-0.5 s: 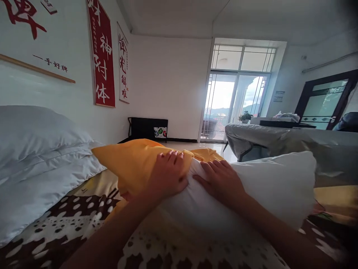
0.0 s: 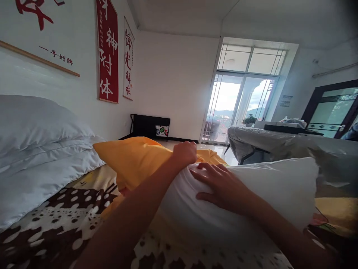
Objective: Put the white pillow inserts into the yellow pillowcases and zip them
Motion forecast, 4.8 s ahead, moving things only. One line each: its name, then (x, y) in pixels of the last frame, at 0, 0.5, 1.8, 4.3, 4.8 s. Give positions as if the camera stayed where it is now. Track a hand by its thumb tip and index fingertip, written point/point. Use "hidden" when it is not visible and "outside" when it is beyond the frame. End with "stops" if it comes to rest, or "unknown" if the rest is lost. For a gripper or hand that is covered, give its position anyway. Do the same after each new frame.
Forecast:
white pillow insert: (229, 202) (231, 195) (235, 194) (232, 184) (228, 185)
yellow pillowcase with rabbit print: (137, 164) (156, 169) (163, 167) (148, 175) (155, 175)
left hand: (193, 155)/(193, 153) (209, 171)/(208, 167) (124, 144)/(129, 144) unknown
right hand: (199, 193)/(191, 173) (203, 178)/(197, 173) (199, 140)/(205, 148) (157, 144)/(156, 146) (126, 156)/(136, 159)

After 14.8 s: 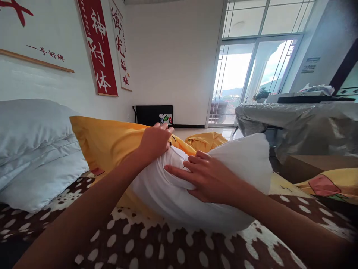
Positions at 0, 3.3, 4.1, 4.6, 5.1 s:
white pillow insert: (204, 191) (169, 193) stops
yellow pillowcase with rabbit print: (115, 149) (164, 149) (162, 155) (160, 161) (160, 173)
left hand: (165, 138)/(167, 137) (142, 174)/(145, 179) unknown
right hand: (187, 187)/(168, 168) (134, 182)/(131, 178) (168, 168)/(166, 157) (207, 155)/(205, 156) (213, 183)/(212, 187)

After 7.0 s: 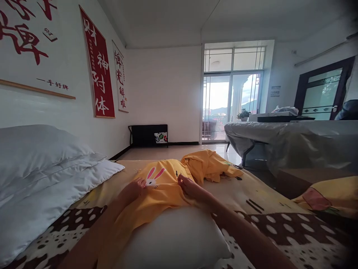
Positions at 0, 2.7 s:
yellow pillowcase with rabbit print: (159, 191) (157, 172)
left hand: (145, 186)/(145, 189) (104, 157)/(115, 158)
right hand: (180, 183)/(178, 185) (204, 152)/(207, 155)

